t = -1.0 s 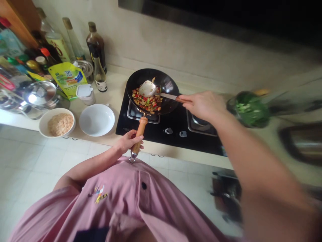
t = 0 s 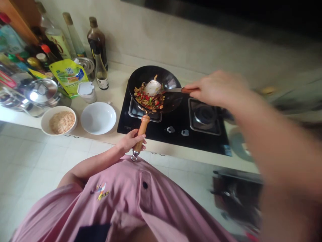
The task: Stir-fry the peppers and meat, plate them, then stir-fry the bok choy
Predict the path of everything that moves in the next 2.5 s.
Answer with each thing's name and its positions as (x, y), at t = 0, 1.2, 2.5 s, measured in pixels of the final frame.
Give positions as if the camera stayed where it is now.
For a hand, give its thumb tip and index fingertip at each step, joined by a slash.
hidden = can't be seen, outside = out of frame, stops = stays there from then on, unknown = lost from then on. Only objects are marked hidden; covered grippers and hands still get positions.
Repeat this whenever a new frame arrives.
left hand: (147, 135)/(142, 135) (147, 135)/(142, 136) (133, 103)/(131, 106)

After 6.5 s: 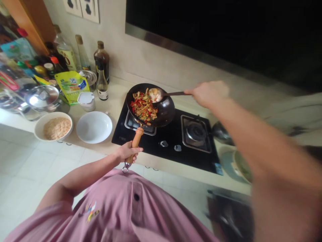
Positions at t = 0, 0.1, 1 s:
metal spatula with wooden handle: (175, 93) (167, 96) (165, 119)
right hand: (195, 94)/(186, 96) (188, 97)/(177, 98) (188, 116)/(183, 114)

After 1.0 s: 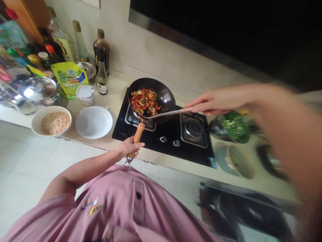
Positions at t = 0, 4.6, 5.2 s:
metal spatula with wooden handle: (167, 114) (173, 118) (166, 115)
yellow-green seasoning pouch: (69, 79) (106, 94) (128, 75)
right hand: (190, 111)/(185, 109) (113, 127)/(108, 119) (165, 126)/(177, 116)

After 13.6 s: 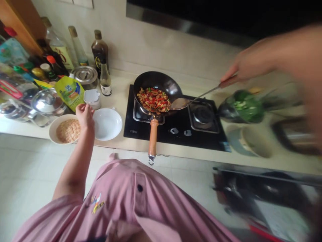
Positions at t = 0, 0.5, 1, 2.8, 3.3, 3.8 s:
metal spatula with wooden handle: hidden (192, 87) hidden (182, 107) (174, 107) (186, 102)
left hand: (88, 106)/(86, 105) (103, 142)/(101, 142) (102, 137)/(99, 134) (99, 137)/(94, 127) (101, 135)/(97, 126) (102, 132)/(98, 124)

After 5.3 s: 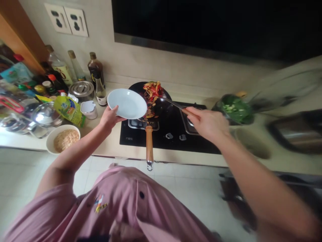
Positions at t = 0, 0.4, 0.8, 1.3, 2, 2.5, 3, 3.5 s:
metal spatula with wooden handle: (173, 104) (167, 107) (179, 95) (171, 114) (159, 112) (172, 103) (167, 103) (171, 99)
shallow white plate: (127, 104) (141, 96) (138, 98) (119, 95) (116, 100) (131, 101) (134, 101) (123, 110)
left hand: (119, 104)/(118, 102) (133, 97)/(132, 97) (130, 99)/(130, 98) (111, 99)/(110, 96) (107, 105)/(107, 103) (123, 103)/(122, 102) (125, 105)/(124, 103) (114, 117)/(114, 114)
right hand: (189, 115)/(187, 109) (189, 122)/(184, 114) (207, 115)/(198, 108) (196, 104)/(192, 103) (168, 121)/(167, 118) (190, 116)/(188, 110) (192, 119)/(182, 111) (194, 112)/(192, 105)

